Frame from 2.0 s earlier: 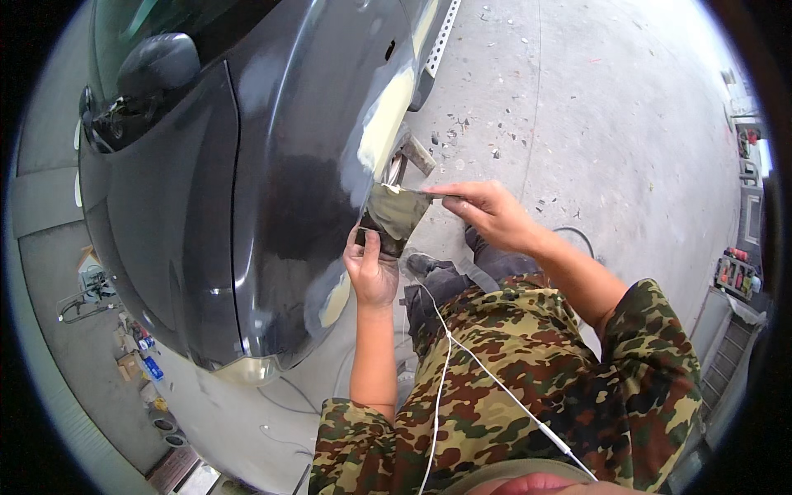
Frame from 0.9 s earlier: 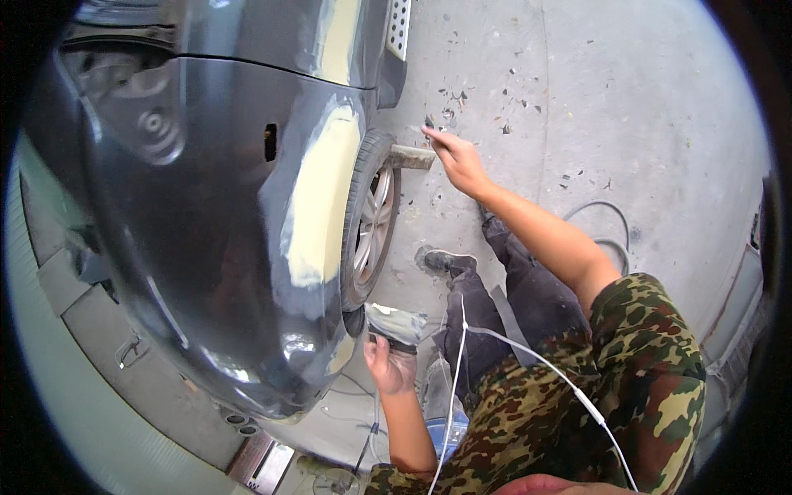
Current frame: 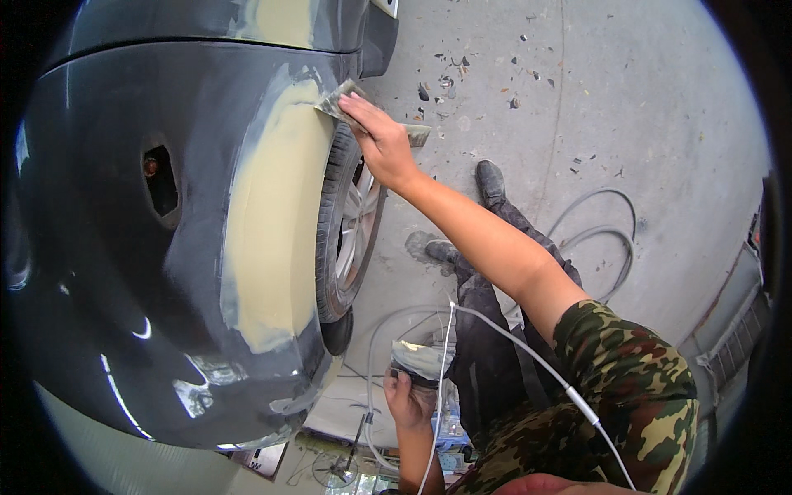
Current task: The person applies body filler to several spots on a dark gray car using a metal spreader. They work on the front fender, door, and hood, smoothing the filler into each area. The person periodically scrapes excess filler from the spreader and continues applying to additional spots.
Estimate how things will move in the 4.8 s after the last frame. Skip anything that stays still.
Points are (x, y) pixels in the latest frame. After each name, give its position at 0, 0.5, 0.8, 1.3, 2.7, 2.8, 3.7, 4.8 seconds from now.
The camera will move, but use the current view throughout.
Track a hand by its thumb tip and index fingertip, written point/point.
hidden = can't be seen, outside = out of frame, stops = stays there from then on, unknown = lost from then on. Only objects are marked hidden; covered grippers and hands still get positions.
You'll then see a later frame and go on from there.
filler-covered metal palette blade: (418, 363) (384, 255) (378, 247) (370, 230) (393, 275) (394, 275) (406, 273) (405, 284)
dark metal spreader: (345, 105) (411, 186) (438, 206) (446, 176) (336, 69) (338, 66) (326, 63) (315, 151)
left hand: (401, 377)/(396, 351) (366, 274)/(361, 240) (357, 266)/(359, 236) (356, 258)/(348, 231) (385, 290)/(382, 274) (386, 291)/(383, 275) (397, 289)/(396, 275) (400, 290)/(398, 277)
right hand: (358, 128)/(343, 105) (431, 193)/(413, 173) (461, 214)/(445, 202) (455, 183)/(446, 163) (344, 65)/(335, 44) (344, 61)/(337, 40) (333, 78)/(327, 48) (335, 186)/(309, 146)

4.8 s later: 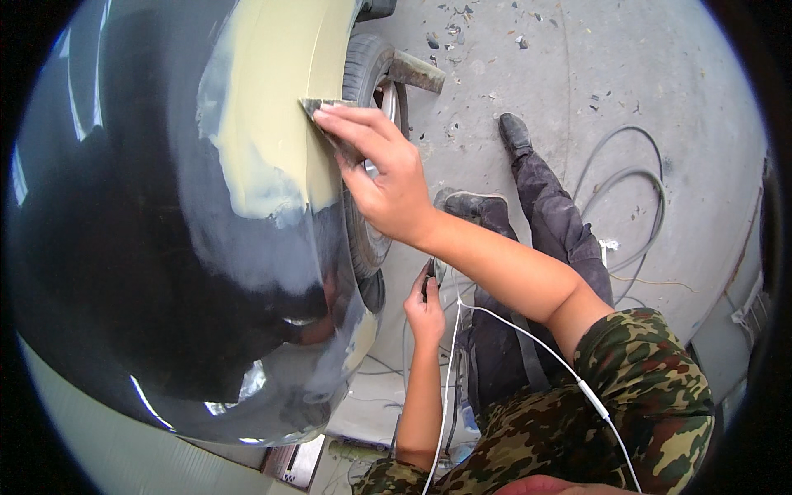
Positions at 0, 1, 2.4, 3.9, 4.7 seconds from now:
filler-covered metal palette blade: (434, 272) (432, 271) (444, 270) (427, 264) (412, 270)
dark metal spreader: (329, 125) (362, 60) (331, 53) (317, 248) (322, 34)
left hand: (430, 279)/(427, 266) (423, 285)/(420, 271) (435, 287)/(432, 273) (419, 283)/(406, 266) (404, 284)/(399, 272)
right hand: (353, 162)/(322, 119) (370, 51)/(363, 33) (334, 77)/(324, 43) (334, 282)/(303, 271) (329, 38)/(328, 25)

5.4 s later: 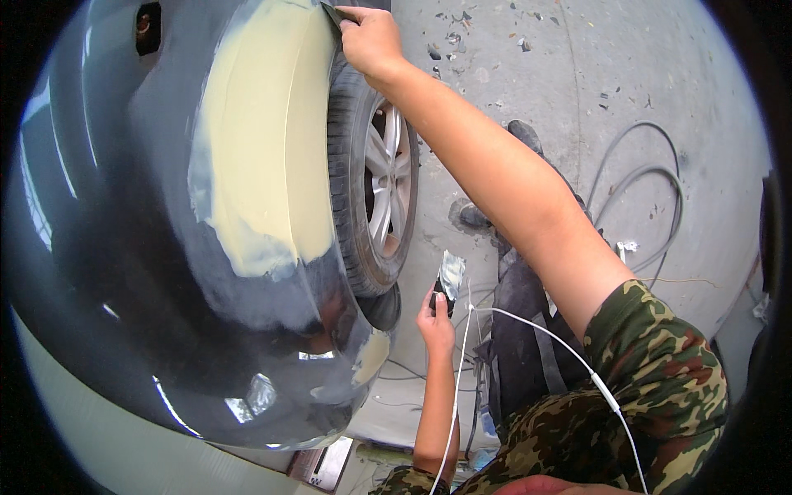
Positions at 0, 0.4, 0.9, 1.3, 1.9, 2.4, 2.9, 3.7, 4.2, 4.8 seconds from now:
filler-covered metal palette blade: (449, 280) (464, 282) (458, 295) (454, 271) (404, 215) (438, 200) (389, 252) (389, 294) (399, 298) (401, 307)
dark metal spreader: (333, 19) (335, 34) (320, 160) (331, 248) (452, 134) (468, 181) (472, 171) (283, 24) (276, 36) (273, 109)
left hand: (440, 293)/(436, 282) (453, 296)/(450, 283) (454, 291)/(453, 284) (448, 293)/(437, 279) (384, 234)/(385, 212) (414, 214)/(411, 193) (371, 266)/(375, 247) (379, 311)/(374, 292) (389, 315)/(387, 296) (390, 313)/(387, 296)
right hand: (347, 25)/(338, 13) (346, 52)/(330, 35) (351, 191)/(317, 162) (352, 291)/(322, 281) (476, 124)/(455, 108) (489, 193)/(471, 176) (480, 155)/(471, 156) (295, 41)/(296, 24) (287, 64)/(287, 39) (286, 145)/(278, 110)

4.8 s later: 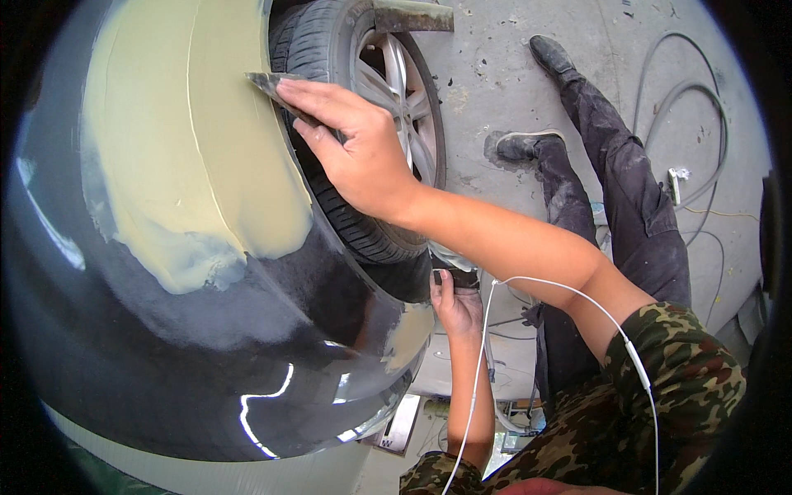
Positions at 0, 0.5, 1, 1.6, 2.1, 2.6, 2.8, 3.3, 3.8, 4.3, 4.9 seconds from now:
filler-covered metal palette blade: (454, 262) (459, 229) (457, 237) (458, 175) (497, 90) (504, 104) (507, 144) (507, 104) (497, 79) (480, 56) (469, 64)
dark metal spreader: (277, 92) (298, 145) (329, 198) (476, 99) (548, 74) (543, 3) outside (530, 84) (484, 9) outside (511, 4)
left hand: (443, 271)/(439, 252) (445, 271)/(440, 252) (444, 271)/(442, 254) (445, 194)/(439, 169) (482, 112)/(474, 88) (486, 127)/(479, 93) (491, 142)/(501, 124) (485, 106)/(483, 72) (494, 117)/(472, 84) (490, 93)/(475, 76) (487, 100)/(460, 79)
right hand: (301, 123)/(283, 91) (329, 182)/(305, 150) (361, 231)/(330, 210) (491, 94)/(472, 80) (563, 79)/(549, 68) outside outside (505, 34)/(461, 52) outside/(473, 2) outside outside

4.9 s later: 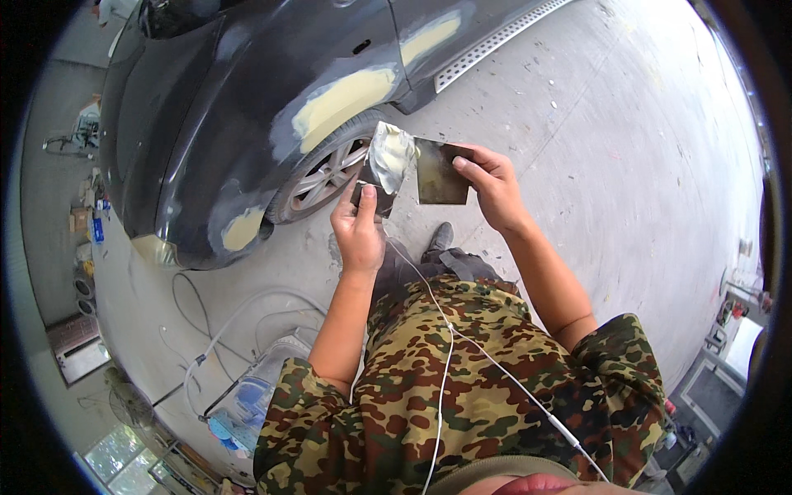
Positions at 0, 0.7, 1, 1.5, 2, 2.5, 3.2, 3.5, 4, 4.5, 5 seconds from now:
filler-covered metal palette blade: (385, 167) (319, 165) (301, 145) (202, 210) (87, 325) (77, 340) (77, 339) (77, 339) (76, 339) (86, 352) (87, 354)
dark metal spreader: (443, 171) (449, 125) (433, 41) (259, 120) (81, 321) (74, 340) (75, 339) (76, 346) (76, 343) (83, 361) (81, 361)
left hand: (368, 189)/(371, 169) (303, 194)/(306, 180) (283, 176)/(285, 156) (191, 235)/(195, 213) (86, 331)/(86, 324) (77, 343)/(76, 339) (77, 342)/(77, 338) (77, 342)/(76, 338) (76, 342)/(76, 338) (83, 352)/(84, 348) (84, 353)/(86, 350)
right hand: (457, 166)/(442, 153) (476, 137)/(457, 125) (443, 76)/(413, 65) (274, 158)/(248, 151) (89, 328)/(85, 324) (79, 344)/(76, 341) (80, 343)/(77, 340) (80, 347)/(77, 345) (80, 347)/(77, 344) (83, 362)/(80, 359) (83, 363)/(80, 360)

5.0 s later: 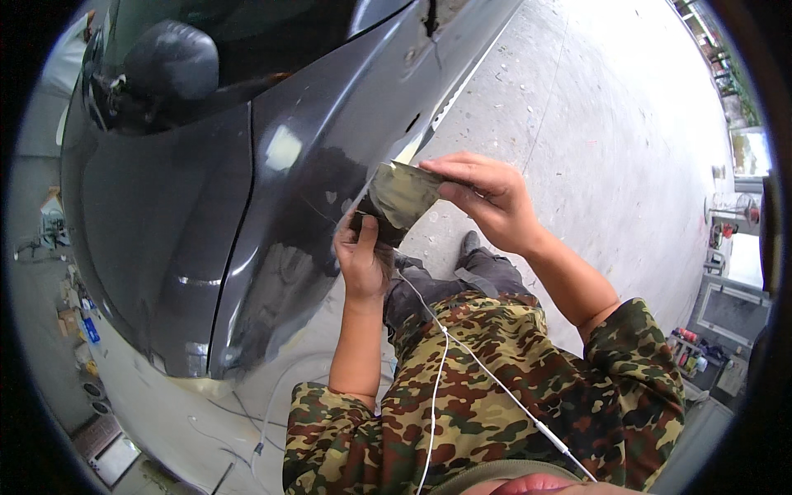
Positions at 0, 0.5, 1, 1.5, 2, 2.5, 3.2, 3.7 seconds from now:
filler-covered metal palette blade: (396, 202) (551, 178) (655, 131) (642, 80) (605, 20) (621, 3) outside outside
dark metal spreader: (428, 174) (584, 230) (625, 237) (621, 191) (618, 107) (626, 70) (609, 9) outside
left hand: (370, 215)/(378, 193) (532, 194)/(532, 174) (651, 132)/(649, 124) (634, 77)/(636, 74) (599, 15)/(598, 15) (624, 5)/(617, 1) outside outside
right hand: (440, 189)/(421, 163) (580, 223)/(580, 221) (624, 228)/(625, 228) (617, 183)/(617, 183) (613, 99)/(612, 101) (622, 63)/(621, 65) (607, 4)/(605, 6) outside

